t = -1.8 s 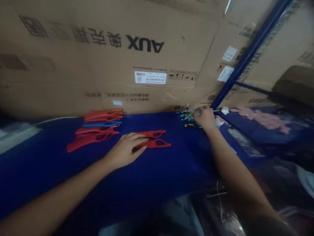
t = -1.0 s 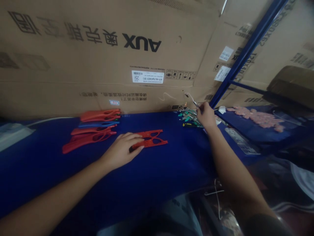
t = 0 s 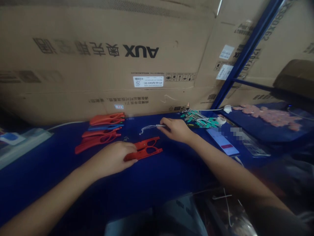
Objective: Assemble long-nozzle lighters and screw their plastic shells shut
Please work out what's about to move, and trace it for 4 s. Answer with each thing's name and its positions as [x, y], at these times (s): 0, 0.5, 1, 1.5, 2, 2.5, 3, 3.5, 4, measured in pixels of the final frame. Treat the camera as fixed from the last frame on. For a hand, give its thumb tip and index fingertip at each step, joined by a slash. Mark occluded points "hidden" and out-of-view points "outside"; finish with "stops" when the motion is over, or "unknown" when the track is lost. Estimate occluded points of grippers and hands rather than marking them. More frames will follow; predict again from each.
metal nozzle tube with green tip and wires: [162, 126] [162, 129] [158, 135] [163, 141] [163, 146] [161, 143] [158, 143] [160, 143] [161, 142]
left hand: [137, 159]/[140, 157] [137, 158]/[138, 149] [139, 149]/[137, 148] [141, 155]/[141, 153] [139, 151]/[140, 148] [140, 152]/[143, 149] [140, 151]/[141, 150] [138, 150]/[139, 150] [138, 149]/[139, 148]
right hand: [159, 128]/[162, 127] [160, 132]/[161, 130] [158, 138]/[158, 137] [154, 146]/[167, 144] [155, 149]/[167, 151] [157, 144]/[160, 146] [156, 144]/[156, 145] [160, 147]/[155, 149] [159, 144]/[157, 143]

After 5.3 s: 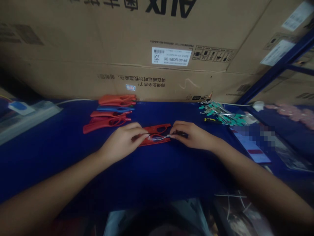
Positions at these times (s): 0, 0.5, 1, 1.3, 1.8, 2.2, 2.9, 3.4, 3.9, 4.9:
metal nozzle tube with green tip and wires: [175, 135] [171, 137] [171, 137] [171, 138] [170, 139] [176, 140] [172, 140] [191, 133] [192, 135] [193, 137]
left hand: [147, 135]/[149, 135] [147, 137]/[149, 139] [148, 138]/[150, 139] [149, 138]/[151, 138] [148, 139]/[150, 140] [148, 140]/[149, 142] [149, 141]/[152, 141] [149, 143]/[152, 143] stops
right hand: [172, 137]/[170, 137] [172, 138]/[166, 138] [171, 137]/[168, 138] [171, 137]/[169, 141] [174, 142]/[175, 146] [168, 141]/[168, 142] [169, 139]/[168, 143] [164, 144]/[162, 144] [165, 142]/[165, 141] [164, 145]/[161, 145]

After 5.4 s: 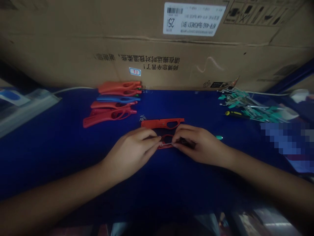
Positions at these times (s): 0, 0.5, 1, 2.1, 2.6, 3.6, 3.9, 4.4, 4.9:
metal nozzle tube with green tip and wires: [218, 138] [219, 137] [220, 137] [217, 134] [220, 136] [216, 131] [215, 129] [213, 127] [213, 126]
left hand: [159, 144]/[163, 142] [157, 141]/[160, 141] [158, 141]/[161, 143] [161, 150]/[166, 141] [162, 151]/[167, 142] [162, 150]/[171, 141] [161, 151]/[171, 144] [157, 150]/[169, 145] [157, 150]/[169, 145]

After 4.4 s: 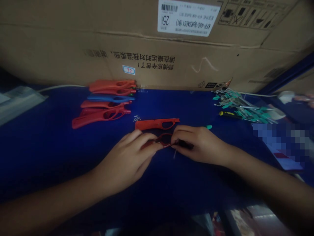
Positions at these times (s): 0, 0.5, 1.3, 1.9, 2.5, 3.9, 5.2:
metal nozzle tube with green tip and wires: [208, 128] [207, 127] [205, 128] [204, 127] [212, 130] [199, 134] [201, 142]
green plastic trigger: hidden hidden hidden hidden hidden [226, 101] [203, 109]
left hand: [152, 152]/[163, 146] [151, 152]/[164, 146] [152, 151]/[166, 145] [150, 151]/[166, 146] [150, 149]/[166, 145] [153, 148]/[160, 141] [153, 150]/[161, 144]
right hand: [176, 145]/[173, 146] [174, 146]/[171, 146] [173, 145]/[168, 145] [174, 145]/[169, 145] [175, 153]/[169, 146] [227, 103]/[225, 103] [207, 111]/[206, 108]

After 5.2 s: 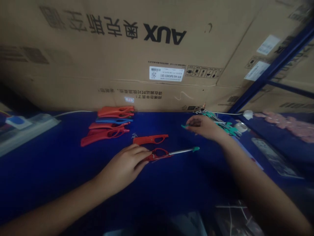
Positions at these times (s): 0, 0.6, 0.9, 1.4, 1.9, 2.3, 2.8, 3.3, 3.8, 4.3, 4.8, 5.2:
red lighter shell half: [153, 156] [150, 159] [147, 162] [144, 162] [147, 161] [147, 161] [146, 161] [147, 161] [147, 161] [147, 161] [147, 162] [151, 160]
metal nozzle tube with green tip and wires: [184, 151] [173, 156] [195, 150] [194, 151] [194, 150] [194, 150] [193, 148] [193, 149] [193, 148] [192, 147] [192, 148] hidden
green plastic trigger: [185, 127] [164, 144] [159, 156] [155, 156] [160, 157] [157, 158] [156, 158] [156, 158] [156, 158] [157, 157] [156, 158] [159, 159]
left hand: [147, 160]/[154, 155] [154, 160]/[158, 150] [155, 164]/[156, 157] [153, 160]/[151, 162] [149, 167]/[153, 156] [150, 164]/[154, 157] [150, 164]/[154, 157] [150, 164]/[154, 157] [151, 163]/[155, 152] [151, 163]/[156, 152] [152, 163]/[157, 153] [152, 165]/[161, 157]
right hand: [188, 127]/[188, 126] [165, 146]/[162, 144] [157, 153]/[160, 157] [158, 161]/[157, 159] [166, 156]/[165, 158] [162, 159]/[162, 160] [164, 159]/[163, 161] [163, 159]/[163, 162] [163, 159]/[164, 161] [164, 158]/[165, 160] [165, 161]/[165, 163] [168, 159]/[167, 160]

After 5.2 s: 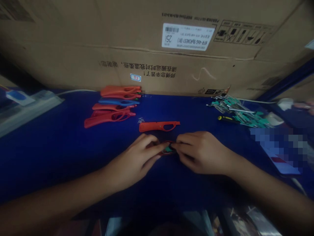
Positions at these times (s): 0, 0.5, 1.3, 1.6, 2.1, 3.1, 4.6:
red lighter shell half: [159, 149] [159, 149] [163, 150] [160, 151] [158, 151] [152, 152] [158, 150]
metal nozzle tube with green tip and wires: hidden hidden [201, 145] [201, 145] [202, 146] [219, 148] [217, 141]
small metallic igniter part: hidden hidden hidden hidden hidden [165, 146] [162, 139]
left hand: [160, 155]/[170, 147] [157, 156]/[169, 150] [156, 155]/[168, 149] [155, 155]/[163, 144] [155, 155]/[159, 139] [164, 158]/[163, 140] [159, 144]/[157, 150]
right hand: [179, 150]/[177, 151] [184, 149]/[178, 149] [216, 109]/[211, 108] [235, 108]/[235, 108] [244, 110]/[243, 110] [165, 148]/[167, 144] [171, 145]/[169, 143]

